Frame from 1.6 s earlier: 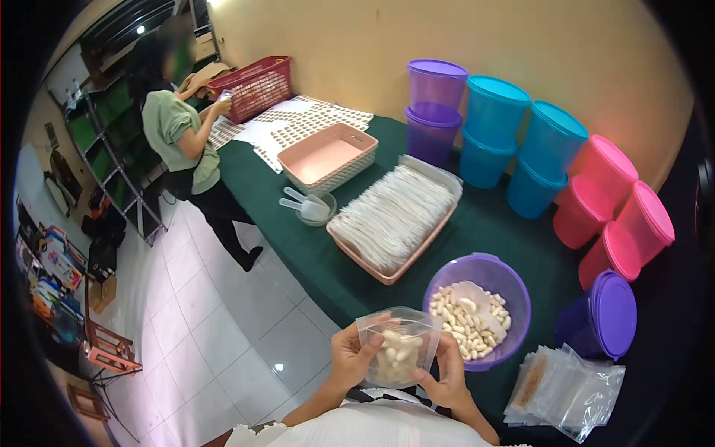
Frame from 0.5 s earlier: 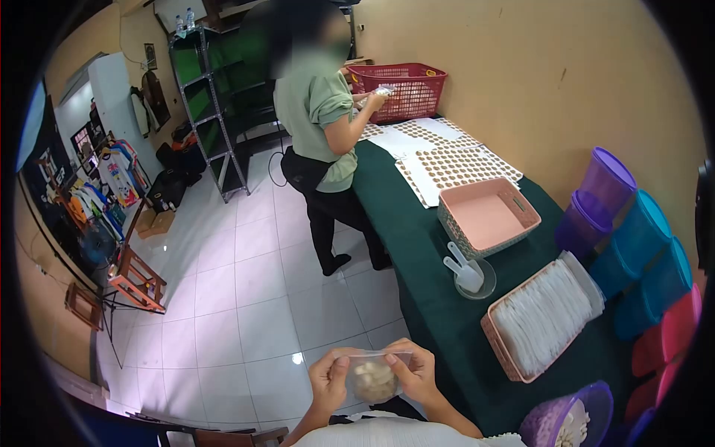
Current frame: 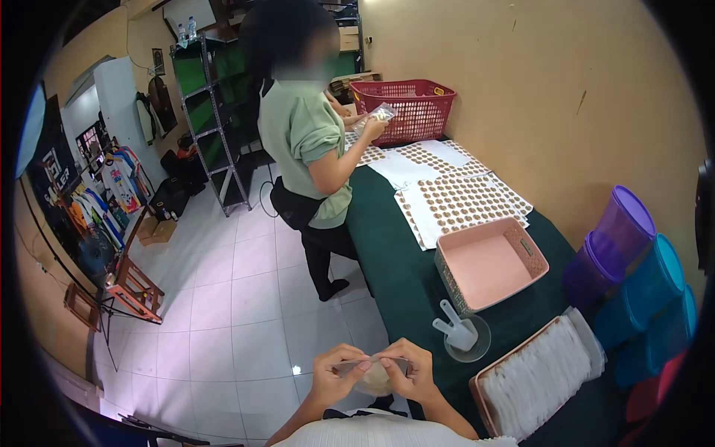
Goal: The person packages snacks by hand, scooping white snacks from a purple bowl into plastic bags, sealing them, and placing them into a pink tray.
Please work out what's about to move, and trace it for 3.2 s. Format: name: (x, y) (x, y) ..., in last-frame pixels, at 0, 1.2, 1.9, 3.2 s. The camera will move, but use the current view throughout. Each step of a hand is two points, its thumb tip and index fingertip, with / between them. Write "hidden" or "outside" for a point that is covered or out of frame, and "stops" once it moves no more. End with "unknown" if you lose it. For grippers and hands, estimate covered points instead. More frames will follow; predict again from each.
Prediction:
clear zip bag of white snacks: (374, 375) (454, 344) (412, 275) (415, 249)
left hand: (366, 362)/(364, 359) (446, 329)/(438, 327) (417, 275)/(420, 271) (397, 230)/(405, 223)
right hand: (381, 360)/(379, 356) (473, 329)/(479, 331) (424, 282)/(426, 276) (442, 260)/(440, 261)

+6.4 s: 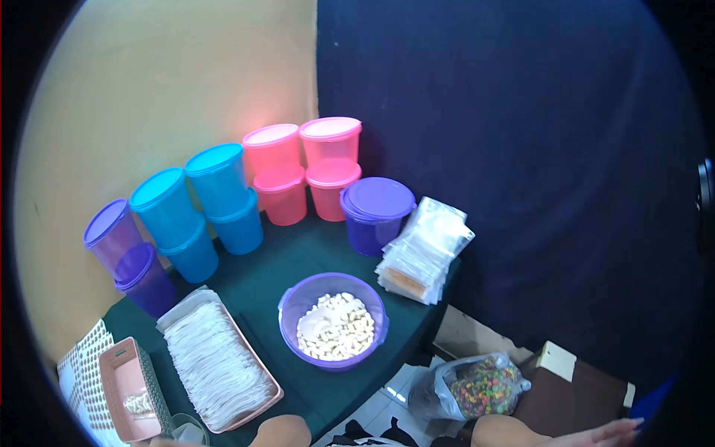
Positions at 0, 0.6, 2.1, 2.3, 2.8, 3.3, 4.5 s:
empty clear plastic bag: hidden hidden hidden hidden (235, 410) (225, 401) (343, 363)

